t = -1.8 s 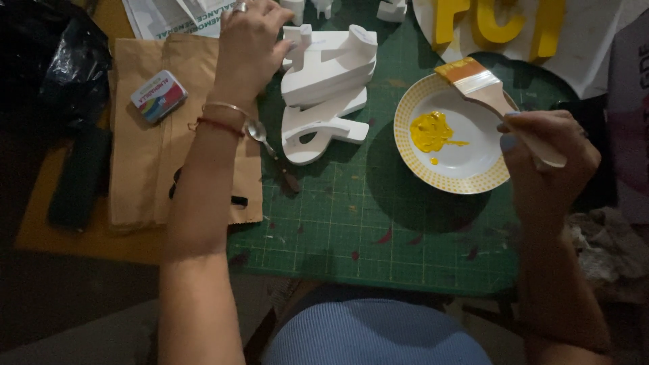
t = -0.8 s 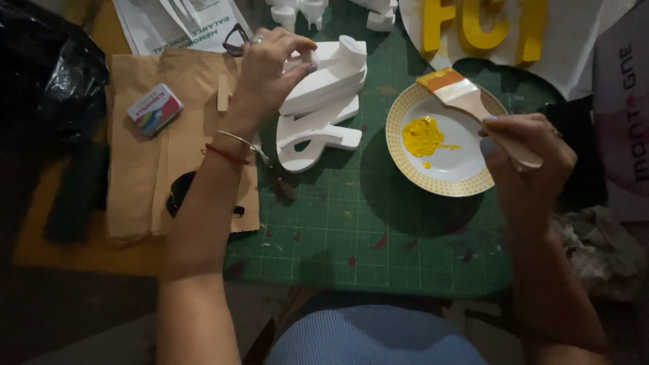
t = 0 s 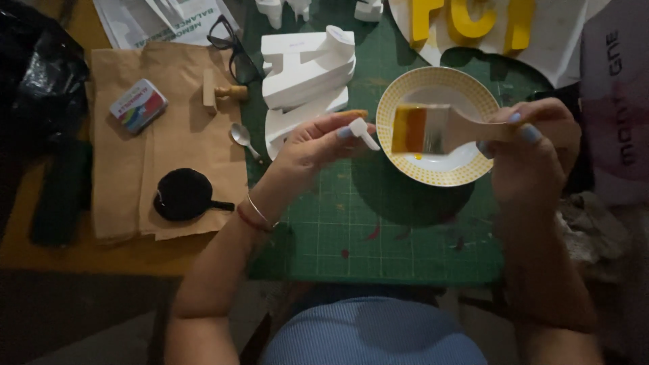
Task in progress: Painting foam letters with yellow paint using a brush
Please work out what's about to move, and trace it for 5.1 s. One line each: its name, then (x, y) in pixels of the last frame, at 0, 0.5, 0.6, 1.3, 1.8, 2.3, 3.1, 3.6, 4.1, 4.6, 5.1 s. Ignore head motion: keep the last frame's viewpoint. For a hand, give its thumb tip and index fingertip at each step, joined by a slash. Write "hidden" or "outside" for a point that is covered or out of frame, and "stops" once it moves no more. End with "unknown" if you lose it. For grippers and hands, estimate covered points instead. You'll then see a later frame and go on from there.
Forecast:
wooden-handled flat paintbrush: (473, 131) (452, 155) (447, 154) (444, 152) (453, 149) (465, 144) (470, 152) (480, 140) (452, 145) (463, 133) (449, 148)
small foam letter: (364, 134) (373, 165) (372, 165) (372, 168) (378, 167) (377, 157) (377, 156) (375, 149) (371, 145) (372, 149) (366, 141)
left hand: (346, 133)/(364, 117) (361, 162)/(377, 152) (362, 162)/(377, 153) (363, 165)/(379, 156) (363, 163)/(381, 150) (361, 162)/(373, 142) (365, 160)/(370, 130) (365, 160)/(363, 129) (360, 155)/(354, 122) (363, 157)/(358, 124) (358, 149)/(357, 121)
right hand: (519, 130)/(514, 125) (501, 129)/(484, 129) (493, 130)/(477, 132) (486, 131)/(474, 129) (495, 128)/(483, 128) (504, 126)/(495, 131) (502, 132)/(492, 136) (520, 133)/(517, 130) (468, 150)/(485, 143) (485, 138)/(502, 132) (463, 159)/(486, 149)

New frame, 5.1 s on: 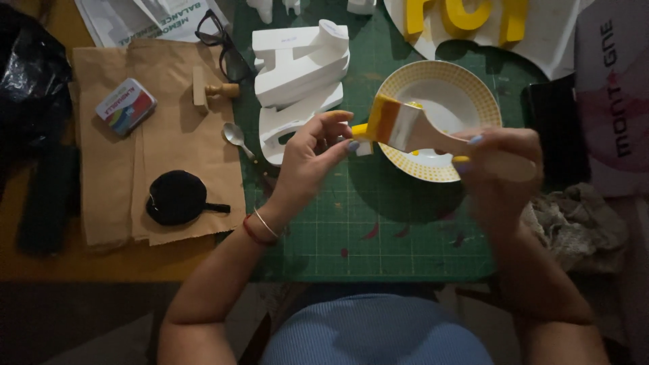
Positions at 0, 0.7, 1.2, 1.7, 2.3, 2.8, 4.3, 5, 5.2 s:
wooden-handled flat paintbrush: (446, 143) (440, 144) (426, 149) (425, 149) (405, 156) (433, 145) (396, 162) stops
small foam letter: (361, 138) (358, 133) (361, 135) (357, 131) (358, 137) (350, 123) (356, 132) (352, 125) (353, 131)
left hand: (353, 146)/(352, 117) (346, 145)/(349, 122) (351, 142)/(353, 127) (351, 139)/(349, 120) (355, 140)/(349, 119) (340, 129)/(337, 122) (348, 138)/(340, 117) stops
right hand: (461, 154)/(483, 143) (451, 162)/(475, 149) (428, 169)/(445, 166) (426, 169)/(437, 168) (415, 180)/(423, 178) (440, 156)/(455, 155) (400, 186)/(404, 184) (405, 188)/(409, 184) (404, 183)/(408, 177)

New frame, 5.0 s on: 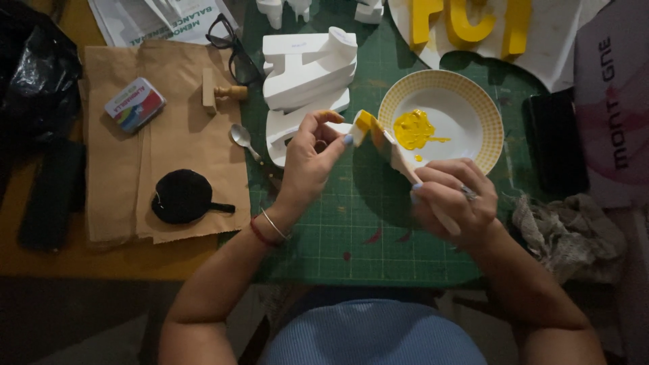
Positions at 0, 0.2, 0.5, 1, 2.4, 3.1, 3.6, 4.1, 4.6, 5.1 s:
wooden-handled flat paintbrush: (404, 167) (402, 165) (407, 166) (409, 162) (436, 161) (427, 156) (408, 164) (404, 168) (447, 154) (452, 149)
small foam letter: (360, 129) (361, 134) (362, 136) (362, 134) (367, 124) (364, 126) (361, 131) (364, 128) (358, 115) (359, 138)
left hand: (350, 139)/(343, 118) (354, 141)/(347, 119) (357, 142)/(348, 121) (356, 142)/(347, 122) (354, 146)/(363, 139) (353, 140)/(341, 121) (355, 139)/(345, 119) (356, 139)/(348, 115) (338, 130)/(343, 111) (348, 158)/(351, 135)
right hand: (411, 191)/(415, 187) (410, 186)/(414, 180) (415, 187)/(418, 181) (415, 183)/(420, 176) (440, 188)/(459, 178) (427, 172)/(443, 170) (414, 186)/(424, 180) (410, 191)/(419, 187) (457, 171)/(469, 168) (484, 150)/(481, 138)

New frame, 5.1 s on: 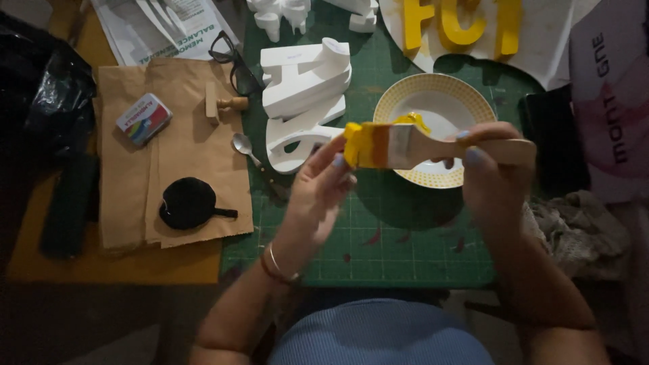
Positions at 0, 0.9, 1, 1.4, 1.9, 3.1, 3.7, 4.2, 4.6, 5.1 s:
wooden-handled flat paintbrush: (438, 149) (418, 152) (434, 146) (419, 163) (421, 166) (427, 171) (464, 118) (477, 118) (462, 127) (444, 133)
small foam letter: (351, 142) (348, 161) (348, 160) (343, 158) (348, 160) (356, 165) (384, 139) (374, 133) stops
left hand: (340, 162)/(343, 140) (341, 180)/(341, 158) (339, 179)/(340, 158) (340, 179)/(342, 159) (343, 180)/(343, 159) (350, 179)/(356, 164) (371, 151)/(378, 139) (362, 145)/(371, 132) stops
right hand: (469, 149)/(466, 138) (442, 151)/(440, 141) (452, 143)/(449, 136) (443, 161)/(441, 157) (444, 171)/(439, 167) (449, 174)/(444, 166) (480, 105)/(477, 106) (502, 108)/(496, 106) (479, 121)/(477, 117) (470, 129)/(468, 123)

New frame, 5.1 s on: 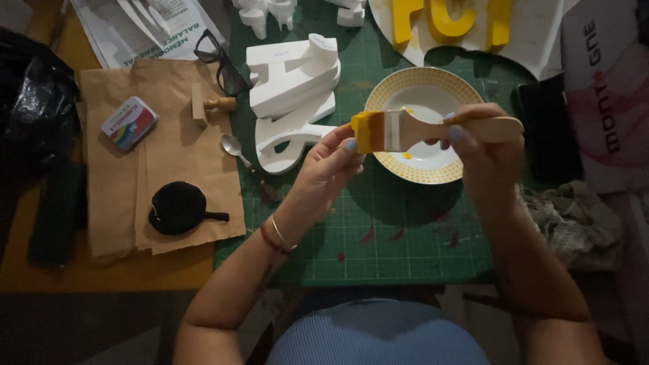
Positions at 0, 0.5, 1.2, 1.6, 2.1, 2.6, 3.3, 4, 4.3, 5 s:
wooden-handled flat paintbrush: (431, 131) (447, 131) (447, 135) (465, 126) (454, 126) (465, 113) (422, 124) (459, 115) (453, 117) (445, 110)
small foam letter: (359, 132) (361, 133) (360, 131) (363, 133) (361, 130) (355, 126) (358, 128) (361, 131) (376, 144) (366, 138)
left hand: (347, 146)/(357, 127) (348, 146)/(357, 127) (346, 146)/(358, 126) (347, 147)/(358, 129) (347, 146)/(357, 127) (340, 141)/(350, 124) (343, 147)/(355, 126) (341, 148)/(352, 124) (360, 158)/(368, 133) (357, 154)/(367, 129)
right hand: (457, 126)/(455, 120) (464, 129)/(466, 124) (467, 140)/(467, 134) (486, 125)/(486, 118) (479, 124)/(478, 114) (490, 127)/(491, 116) (458, 126)/(447, 119) (518, 105)/(480, 103) (496, 93)/(468, 100) (485, 93)/(463, 93)

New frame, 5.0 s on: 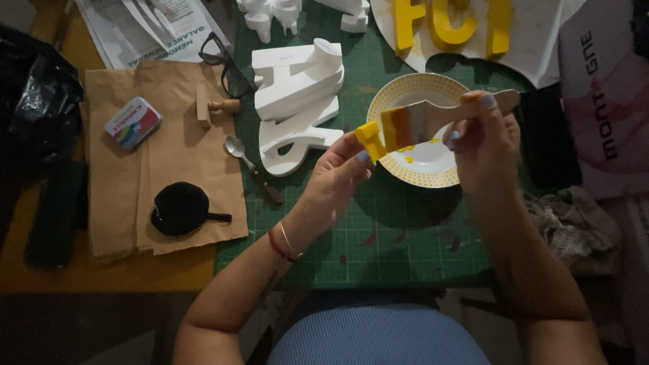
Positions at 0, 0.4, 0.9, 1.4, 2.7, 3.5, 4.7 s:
wooden-handled flat paintbrush: (448, 115) (440, 122) (450, 115) (449, 122) (450, 125) (436, 148) (421, 166)
small foam letter: (371, 141) (371, 146) (373, 142) (371, 139) (361, 138) (349, 132) (343, 128)
left hand: (362, 157)/(371, 132) (365, 160)/(373, 136) (364, 158)/(371, 134) (362, 156)/(364, 131) (345, 143)/(353, 131) (332, 135)/(343, 137) (331, 131)/(339, 128)
right hand: (488, 98)/(466, 98) (482, 103)/(458, 104) (493, 98)/(470, 100) (497, 102)/(470, 105) (491, 113)/(468, 109) (466, 149)/(447, 144) (448, 159)/(453, 171)

